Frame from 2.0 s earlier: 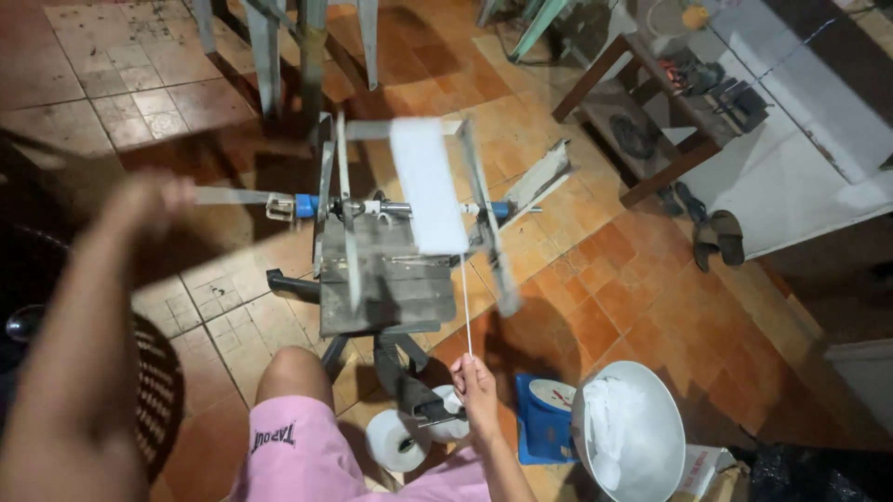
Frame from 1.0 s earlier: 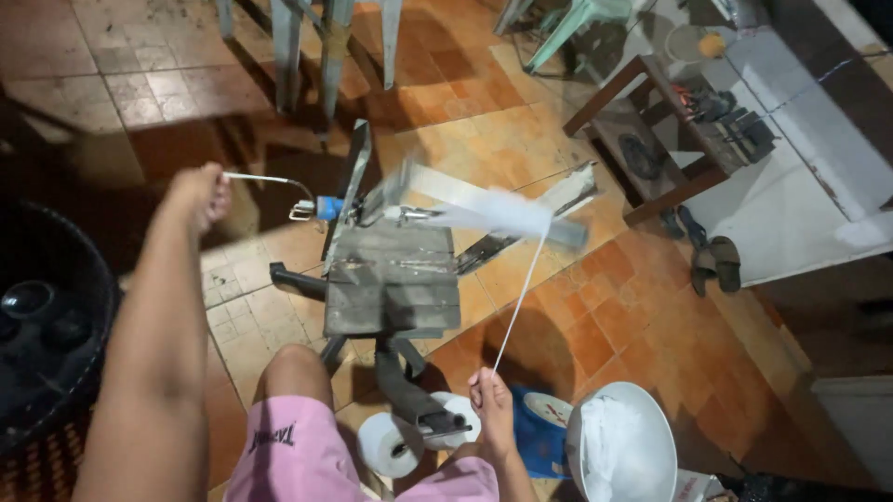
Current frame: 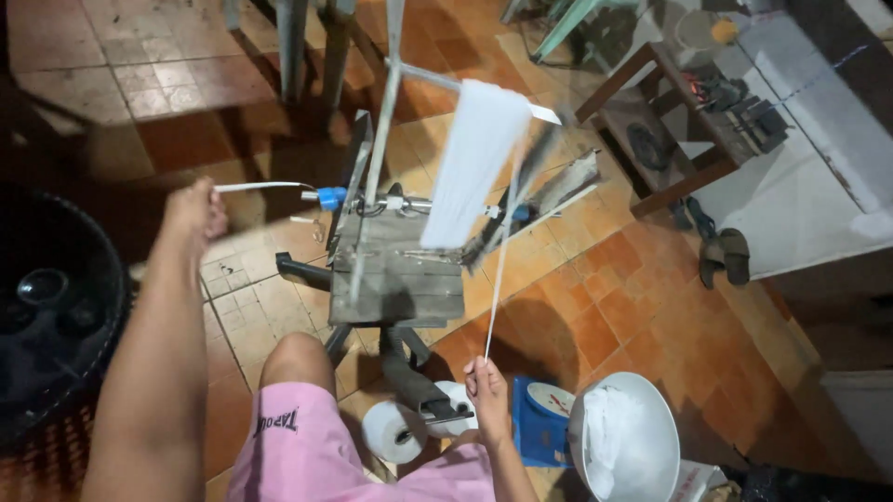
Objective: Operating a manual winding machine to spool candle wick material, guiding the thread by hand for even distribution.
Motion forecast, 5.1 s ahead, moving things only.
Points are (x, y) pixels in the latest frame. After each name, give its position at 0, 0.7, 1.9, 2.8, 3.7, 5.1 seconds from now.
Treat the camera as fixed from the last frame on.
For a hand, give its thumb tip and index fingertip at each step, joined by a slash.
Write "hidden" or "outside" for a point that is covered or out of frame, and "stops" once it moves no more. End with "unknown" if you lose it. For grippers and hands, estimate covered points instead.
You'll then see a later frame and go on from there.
metal crank handle: (261, 185) (322, 165) (285, 149) (323, 233) (262, 164) (299, 139)
winding reel frame with white wick skein: (465, 170) (449, 225) (457, 240) (450, 224) (466, 235) (451, 244)
white wick thread: (500, 279) (482, 309) (492, 350) (481, 295) (511, 321) (473, 348)
left hand: (211, 191)/(216, 206) (323, 143)/(338, 140) (260, 111)/(261, 105) (309, 278)/(313, 282) (223, 131)/(221, 135) (248, 103)/(296, 82)

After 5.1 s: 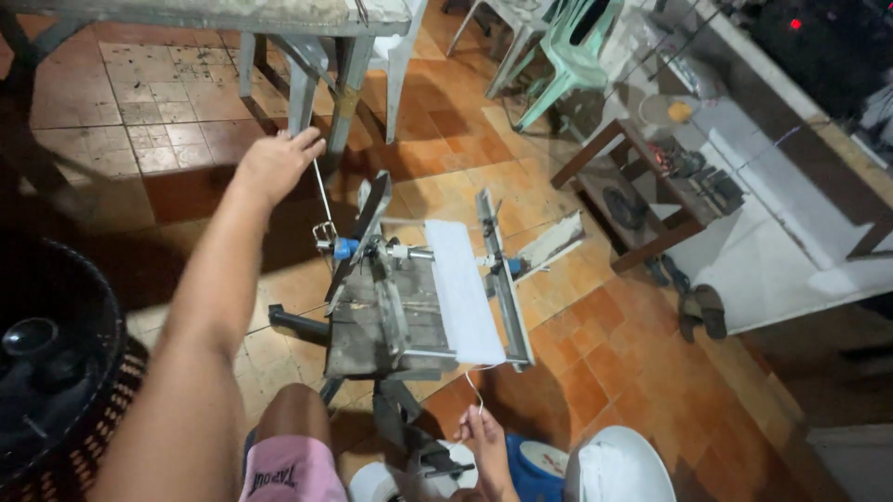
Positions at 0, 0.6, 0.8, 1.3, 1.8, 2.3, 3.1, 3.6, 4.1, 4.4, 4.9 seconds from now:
metal crank handle: (321, 192) (337, 301) (354, 294) (335, 196) (285, 220) (360, 291) (363, 263) (323, 212) (299, 224) (336, 294) (342, 237)
winding reel frame with white wick skein: (453, 289) (449, 263) (450, 276) (459, 282) (469, 234) (452, 278) (470, 286) (463, 293) (471, 235) (454, 258) (453, 285)
white wick thread: (474, 389) (482, 335) (478, 334) (477, 359) (497, 321) (469, 351) (464, 362) (463, 379) (473, 331) (452, 332) (451, 374)
left hand: (279, 161)/(322, 144) (346, 345)/(334, 303) (382, 330)/(394, 325) (338, 151)/(339, 149) (246, 221)/(254, 216) (390, 314)/(404, 323) (410, 283)/(398, 274) (317, 175)/(313, 160) (275, 231)/(271, 230) (350, 331)/(353, 343) (368, 256)/(373, 275)
right hand: (473, 406)/(464, 425) (463, 400)/(457, 419) (460, 399)/(453, 416) (472, 397)/(464, 414) (464, 396)/(457, 411) (461, 404)/(454, 422) (455, 396)/(448, 414) (456, 385)/(449, 395) (449, 390)/(438, 402) stops

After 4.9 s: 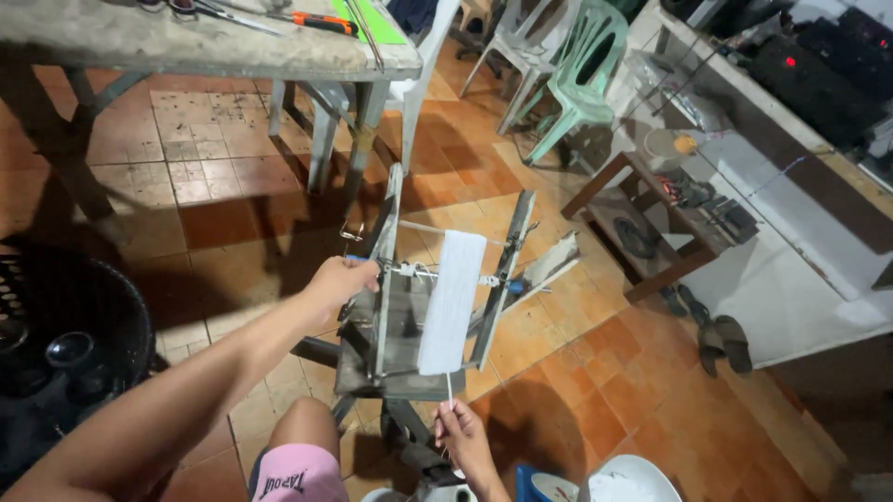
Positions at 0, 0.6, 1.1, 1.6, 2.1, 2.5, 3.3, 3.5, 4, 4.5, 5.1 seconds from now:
metal crank handle: (347, 254) (350, 261) (323, 226) (348, 289) (297, 223) (331, 234) (360, 247) (357, 248) (335, 214) (344, 307) (353, 250)
winding reel frame with white wick skein: (448, 300) (452, 282) (474, 297) (443, 290) (452, 305) (484, 279) (453, 291) (453, 292) (463, 302) (450, 282) (454, 287)
white wick thread: (449, 389) (445, 366) (468, 365) (443, 383) (448, 398) (476, 353) (461, 383) (461, 391) (470, 394) (460, 355) (454, 381)
left hand: (371, 272)/(374, 289) (379, 285)/(380, 292) (306, 218)/(311, 199) (352, 297)/(367, 309) (318, 234)/(340, 228) (341, 214)/(354, 215) (380, 256)/(386, 261) (374, 246)/(374, 249) (327, 209)/(335, 193) (359, 326)/(366, 343) (351, 250)/(356, 269)
right hand: (442, 405)/(434, 419) (443, 402)/(437, 416) (434, 406)/(428, 419) (432, 403)/(426, 417) (441, 411)/(434, 424) (445, 415)/(438, 428) stops

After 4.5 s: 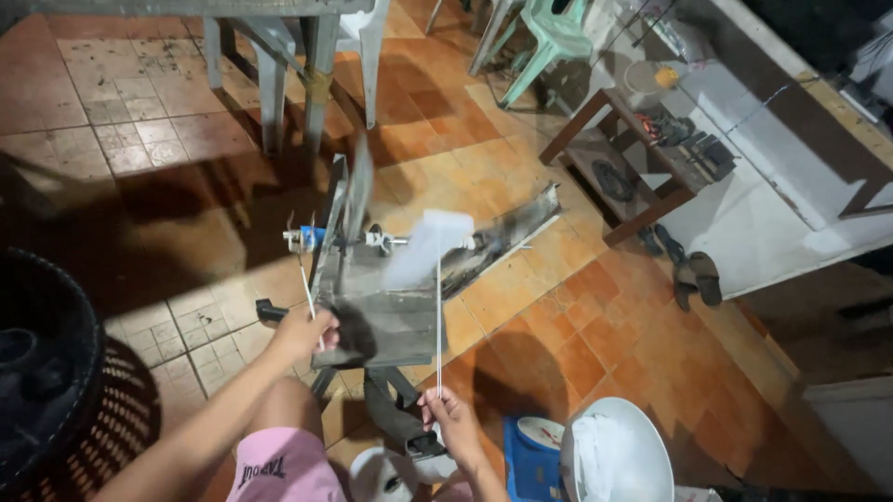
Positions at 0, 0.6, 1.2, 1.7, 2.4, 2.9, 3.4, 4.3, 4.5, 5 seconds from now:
metal crank handle: (307, 289) (306, 228) (282, 198) (300, 281) (291, 175) (281, 251) (310, 253) (287, 267) (307, 285) (304, 183)
winding reel frame with white wick skein: (423, 251) (426, 260) (456, 253) (426, 260) (433, 270) (434, 215) (430, 263) (430, 217) (427, 253) (434, 273)
white wick thread: (440, 329) (435, 357) (458, 337) (436, 348) (438, 376) (447, 343) (441, 356) (444, 346) (446, 327) (445, 378)
left hand: (326, 308)/(335, 325) (301, 228)/(312, 249) (280, 205)/(271, 174) (318, 289)/(311, 290) (296, 174)/(294, 162) (285, 259)/(281, 251) (313, 271)/(329, 264) (277, 278)/(279, 270) (317, 307)/(310, 286) (309, 172)/(290, 152)

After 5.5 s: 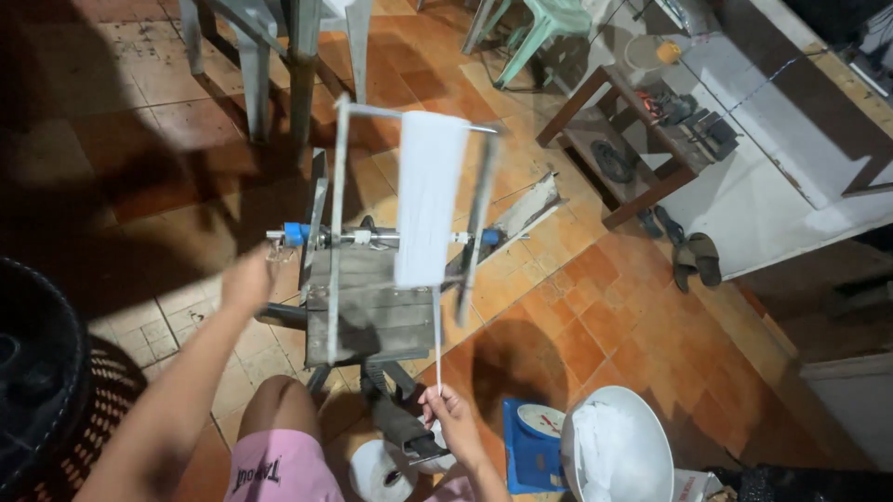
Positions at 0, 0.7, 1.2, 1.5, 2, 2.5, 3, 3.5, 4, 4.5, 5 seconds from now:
metal crank handle: (272, 257) (261, 167) (260, 233) (289, 292) (249, 188) (252, 175) (266, 254) (288, 295) (282, 286) stops
winding reel frame with white wick skein: (423, 205) (420, 271) (432, 201) (416, 252) (417, 266) (414, 268) (421, 208) (423, 240) (414, 241) (418, 241) (414, 249)
white wick thread: (438, 339) (435, 380) (445, 335) (442, 337) (444, 377) (409, 386) (445, 313) (442, 313) (415, 313) stops
left hand: (272, 263)/(272, 264) (258, 201)/(287, 169) (249, 251)/(250, 241) (303, 317)/(306, 341) (243, 176)/(270, 192) (237, 192)/(268, 148) (257, 260)/(266, 264) (296, 303)/(304, 331) (283, 300)/(294, 329) (288, 297)/(293, 324) (285, 293)/(289, 319)
right hand: (428, 390)/(422, 404) (427, 391)/(422, 406) (427, 394)/(421, 408) (425, 396)/(419, 410) (433, 392)/(427, 407) (454, 343)/(452, 357) (452, 355)/(438, 368) (441, 365)/(428, 378) (435, 300)/(455, 285) (440, 262)/(436, 251) (434, 267)/(427, 261)

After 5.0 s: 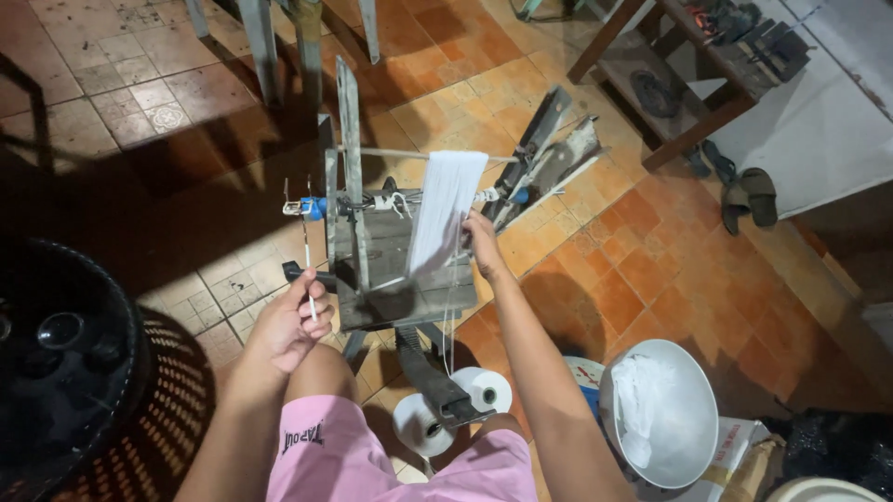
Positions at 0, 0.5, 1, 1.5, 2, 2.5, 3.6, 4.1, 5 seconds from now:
metal crank handle: (307, 255) (310, 254) (311, 254) (309, 254) (310, 254) (311, 260) (296, 144) (309, 248) (305, 235)
winding reel frame with white wick skein: (441, 212) (437, 208) (436, 210) (436, 208) (435, 209) (440, 213) (454, 232) (443, 192) (442, 170)
white wick thread: (452, 293) (452, 293) (452, 293) (452, 293) (452, 293) (449, 289) (477, 337) (479, 290) (484, 319)
left hand: (312, 268)/(318, 294) (319, 267)/(328, 292) (323, 267)/(332, 293) (322, 268)/(331, 294) (326, 267)/(335, 293) (323, 283)/(332, 294) (283, 112)/(297, 85) (316, 282)/(317, 278) (299, 257)/(313, 234)
right hand: (463, 228)/(456, 223) (448, 220)/(444, 216) (423, 227)/(430, 212) (421, 224)/(434, 213) (420, 229)/(432, 212) (426, 251)/(451, 236) (468, 337)/(460, 356) (471, 337)/(464, 355) (470, 376)/(461, 378)

